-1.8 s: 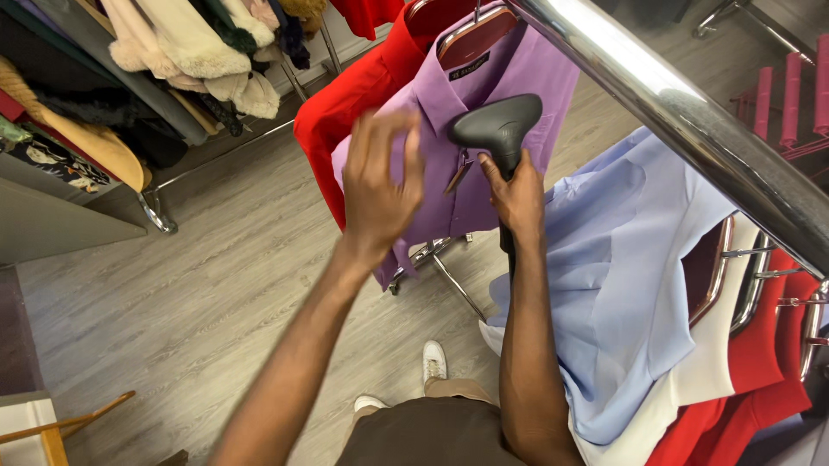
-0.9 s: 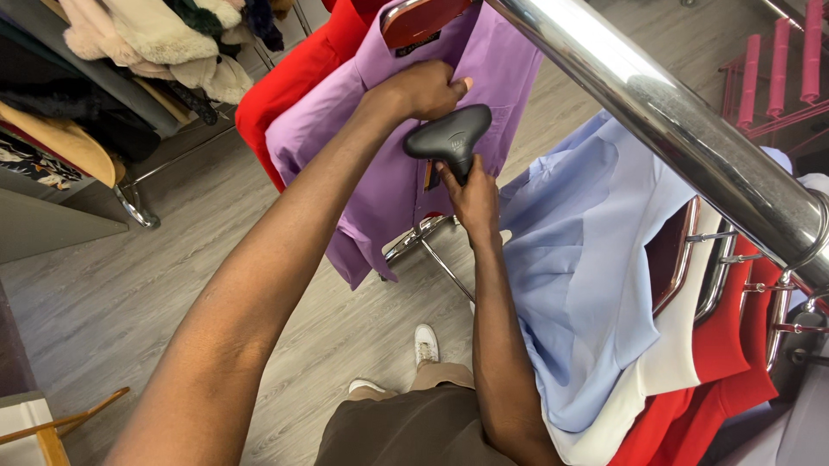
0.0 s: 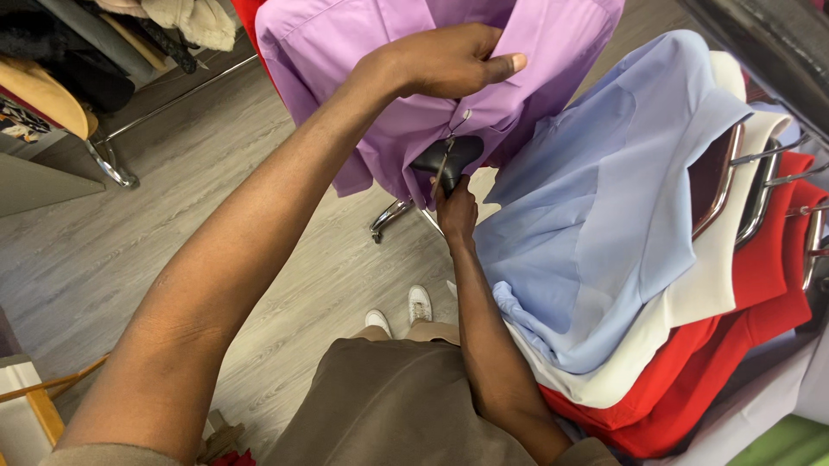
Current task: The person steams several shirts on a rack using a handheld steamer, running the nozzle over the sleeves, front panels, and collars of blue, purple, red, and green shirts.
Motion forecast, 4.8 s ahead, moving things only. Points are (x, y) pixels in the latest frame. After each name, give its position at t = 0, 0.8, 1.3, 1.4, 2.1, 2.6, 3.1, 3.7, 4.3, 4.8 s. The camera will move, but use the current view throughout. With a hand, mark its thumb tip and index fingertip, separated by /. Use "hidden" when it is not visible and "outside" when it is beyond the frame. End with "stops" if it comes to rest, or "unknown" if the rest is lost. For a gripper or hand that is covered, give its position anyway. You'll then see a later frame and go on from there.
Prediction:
black handheld steamer nozzle: (449, 159) (456, 177) (494, 122) (507, 109) (579, 44) (581, 82) (568, 101) (552, 163) (540, 177) (511, 129)
purple dress shirt on hanger: (434, 110) (426, 120) (424, 103) (428, 93) (434, 61) (417, 102) (411, 113) (428, 109) (409, 88) (398, 124)
left hand: (523, 62)/(479, 70) (518, 54)/(486, 71) (496, 45)/(487, 55) (490, 45)/(488, 52) (431, 69)/(449, 60) (528, 128)/(530, 107) (544, 82)/(537, 85) (527, 108)/(531, 79) (546, 136)/(552, 132) (498, 216)/(502, 211)
right hand: (433, 179)/(454, 186) (436, 199)/(456, 204) (473, 146)/(500, 152) (484, 134)/(510, 142) (549, 72)/(570, 87) (557, 95)/(568, 113) (551, 108)/(558, 125) (542, 170)/(552, 170) (536, 186)/(545, 185) (503, 142)/(531, 156)

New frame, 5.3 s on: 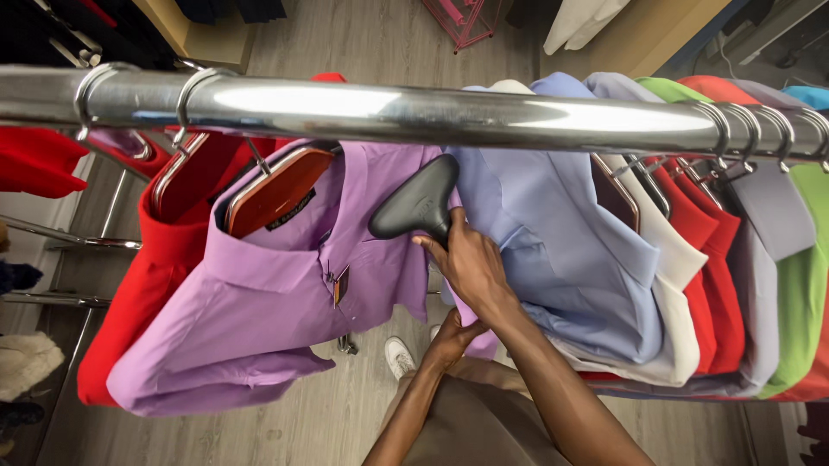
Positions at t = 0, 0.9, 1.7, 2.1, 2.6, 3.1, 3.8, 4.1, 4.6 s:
black handheld steamer nozzle: (420, 205) (437, 238) (471, 306) (484, 343) (493, 382) (472, 360) (428, 253) (410, 198) (429, 258)
purple dress shirt on hanger: (311, 278) (302, 274) (336, 292) (348, 313) (343, 308) (347, 316) (324, 274) (318, 272) (329, 292)
left hand: (494, 322)/(494, 299) (494, 375)/(490, 344) (519, 397)/(513, 376) (505, 408)/(496, 386) (480, 404)/(472, 392) (493, 416)/(489, 410) (494, 425)/(476, 409) (484, 420)/(466, 406) (426, 393)/(429, 382)
right hand: (419, 238)/(451, 225) (437, 265)/(461, 252) (476, 333)/(495, 318) (492, 371)/(510, 352) (504, 408)/(519, 390) (482, 387)/(498, 370) (429, 282)/(454, 268) (408, 234)/(439, 223) (428, 295)/(427, 276)

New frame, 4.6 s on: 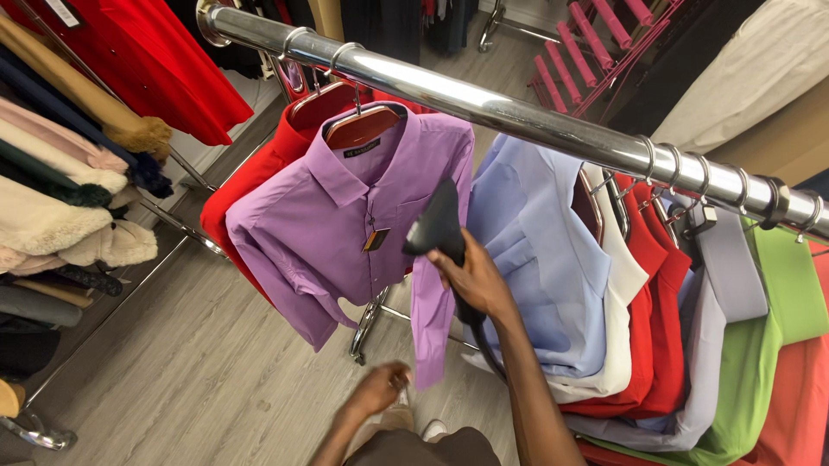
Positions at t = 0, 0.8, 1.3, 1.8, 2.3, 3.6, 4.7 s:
black handheld steamer nozzle: (440, 227) (471, 354) (520, 364) (548, 321) (514, 299) (304, 259) (281, 333)
purple dress shirt on hanger: (360, 220) (404, 207) (450, 254) (492, 214) stops
red dress shirt on hanger: (266, 168) (266, 168) (266, 168) (266, 168) (266, 168) (344, 210) (338, 220)
left hand: (405, 380)/(412, 374) (371, 222)/(370, 190) (535, 296)/(537, 244) (512, 353)/(519, 333) (370, 247)/(310, 225) (327, 443)/(311, 444) outside
right hand: (429, 250)/(436, 244) (485, 410)/(445, 393) (549, 432)/(504, 419) (534, 381)/(511, 384) (524, 342)/(477, 336) (313, 289)/(331, 286) (284, 361)/(315, 353)

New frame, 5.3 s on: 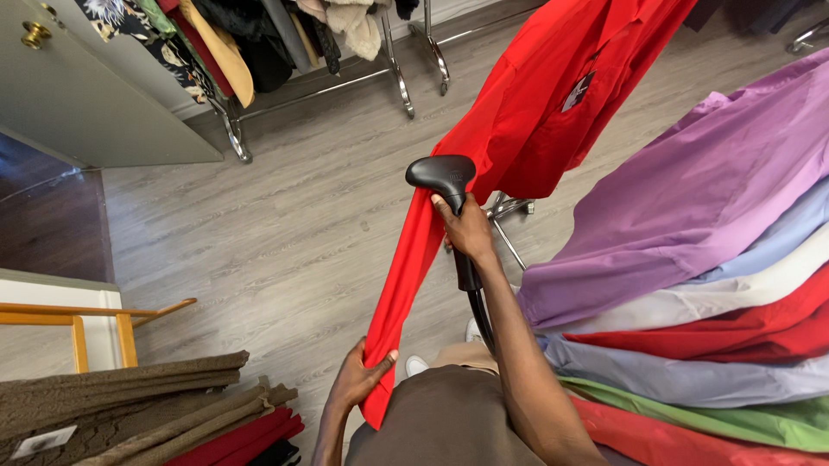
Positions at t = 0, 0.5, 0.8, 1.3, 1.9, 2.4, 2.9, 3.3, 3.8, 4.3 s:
black handheld steamer nozzle: (443, 177) (411, 222) (387, 250) (349, 298) (347, 302) (400, 220) (475, 134) (533, 84) (591, 42) (563, 59)
red dress shirt on hanger: (563, 91) (548, 119) (538, 131) (521, 128) (521, 125) (532, 106) (576, 76) (557, 70) (613, 32) (589, 54)
left hand: (395, 350)/(388, 336) (366, 347)/(363, 345) (350, 344)/(353, 342) (319, 343)/(317, 320) (312, 352)/(308, 326) (321, 364)/(324, 347) (326, 360)/(333, 344) (328, 313)/(319, 298) (534, 105)/(485, 58) (515, 128)/(508, 127)
right hand: (434, 196)/(452, 209) (407, 243)/(424, 252) (386, 271)/(405, 276) (354, 318)/(378, 315) (351, 323)/(375, 317) (403, 243)/(422, 245) (470, 157)/(489, 167) (524, 108)/(533, 117) (567, 66)/(587, 75) (553, 89)/(568, 88)

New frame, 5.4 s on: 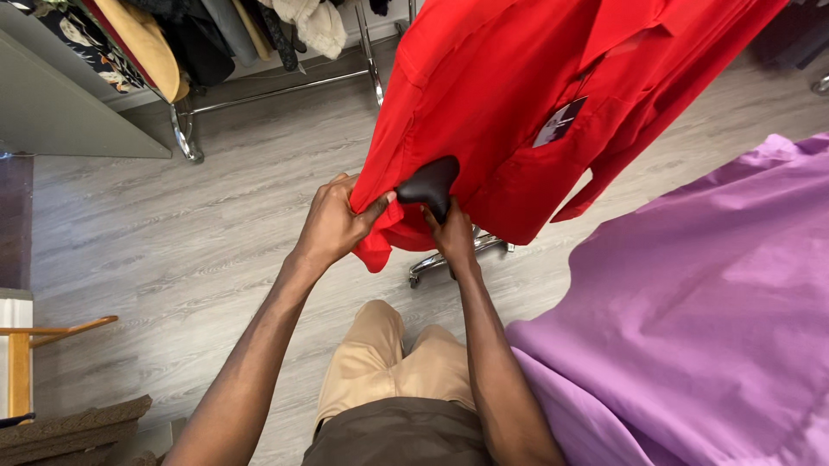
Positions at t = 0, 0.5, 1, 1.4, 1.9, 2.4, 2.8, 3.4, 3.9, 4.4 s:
black handheld steamer nozzle: (430, 185) (413, 211) (425, 207) (460, 164) (572, 146) (629, 133) (583, 133) (552, 153) (647, 147) (759, 158)
red dress shirt on hanger: (531, 110) (504, 129) (508, 114) (513, 95) (528, 121) (528, 135) (520, 136) (633, 20) (673, 42) (701, 123)
left hand: (388, 200)/(371, 208) (366, 201)/(372, 198) (343, 204)/(356, 193) (336, 204)/(348, 190) (344, 206)/(334, 185) (349, 228)/(341, 213) (349, 251)/(351, 217) (548, 36)/outside outside (706, 9)/(713, 2)
right hand: (421, 207)/(440, 206) (406, 230)/(423, 230) (420, 227)/(436, 227) (449, 190)/(470, 191) (549, 177)/(577, 184) (597, 157)/(621, 169) (560, 160)/(582, 169) (530, 176)/(549, 182) (618, 174)/(635, 187) (704, 185)/(728, 199)

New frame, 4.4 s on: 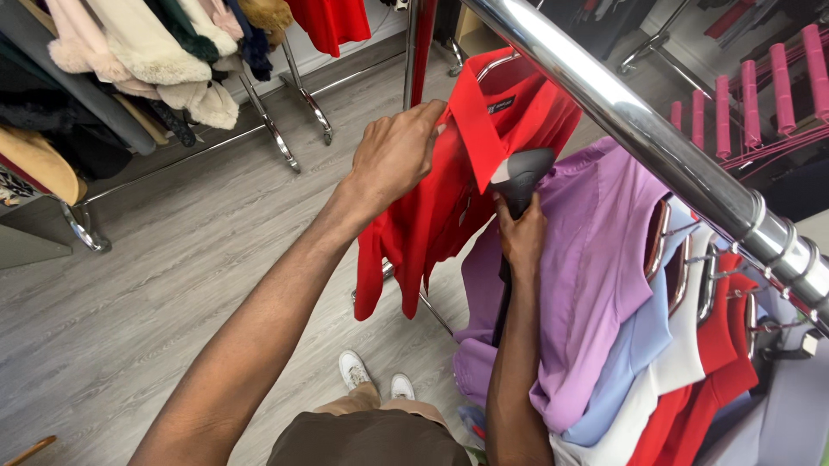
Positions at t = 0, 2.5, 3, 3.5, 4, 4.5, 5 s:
black handheld steamer nozzle: (521, 173) (400, 190) (464, 204) (488, 208) (492, 198) (500, 199) (500, 184)
red dress shirt on hanger: (453, 181) hidden (350, 263) (415, 244) (429, 231) (441, 209) (438, 199)
right hand: (498, 195)/(515, 200) (391, 221)/(417, 221) (444, 231)/(471, 238) (466, 235)/(490, 240) (472, 226)/(492, 233) (480, 222)/(499, 233) (481, 208)/(500, 220)

